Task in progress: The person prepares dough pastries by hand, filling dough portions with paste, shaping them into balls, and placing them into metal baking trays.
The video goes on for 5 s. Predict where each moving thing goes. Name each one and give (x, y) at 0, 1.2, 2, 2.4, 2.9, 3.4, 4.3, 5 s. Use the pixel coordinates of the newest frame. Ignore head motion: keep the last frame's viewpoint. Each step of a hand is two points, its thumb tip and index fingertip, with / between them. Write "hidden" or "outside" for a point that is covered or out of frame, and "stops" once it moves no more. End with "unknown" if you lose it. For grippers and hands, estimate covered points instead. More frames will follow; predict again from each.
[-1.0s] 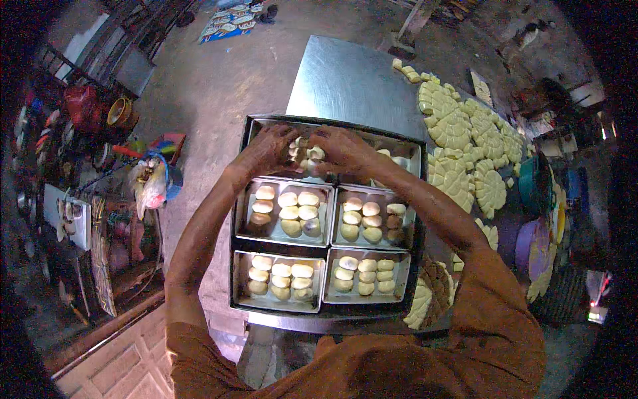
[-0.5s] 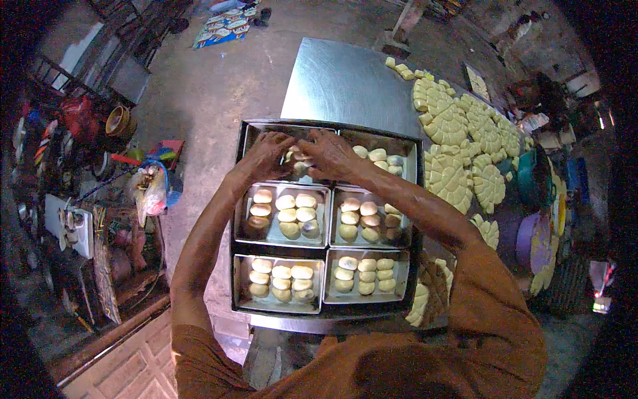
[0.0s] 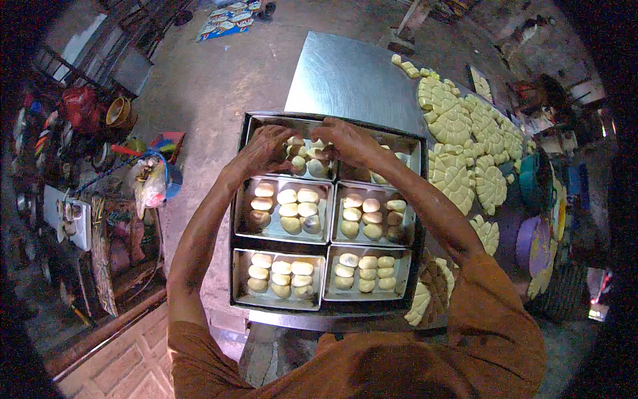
left hand: (289, 164)/(297, 130) (258, 154)/(260, 143) (266, 159)/(268, 131) (266, 158)/(256, 124) (396, 334)/(383, 323) (530, 277)/(528, 273) (576, 278)/(575, 275) (583, 255)/(584, 249)
right hand: (325, 152)/(317, 139) (278, 149)/(278, 148) (298, 132)/(302, 132) (464, 220)/(463, 213) (531, 304)/(531, 301) (524, 343)/(524, 342) (570, 326)/(570, 327) (571, 313)/(569, 315)

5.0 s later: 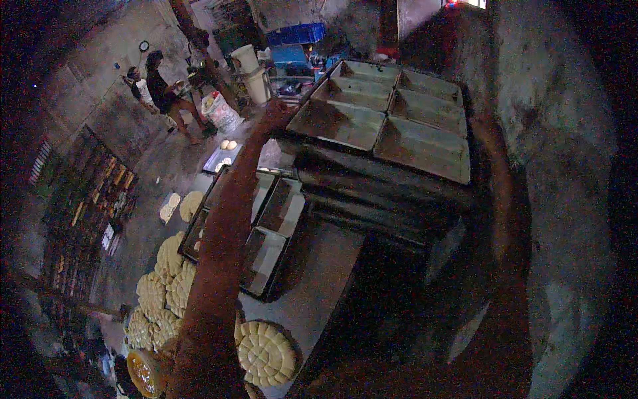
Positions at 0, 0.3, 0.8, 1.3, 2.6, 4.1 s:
dark baking tray with six empty metal tins: (386, 115) (389, 123) (243, 235) (117, 378) hidden hidden
left hand: (293, 114)/(284, 110) (294, 137)/(299, 127) (138, 265)/(140, 259) outside unknown
right hand: (469, 114)/(475, 116) (476, 115)/(482, 117) (382, 109)/(399, 101) (103, 291)/(106, 275) outside outside

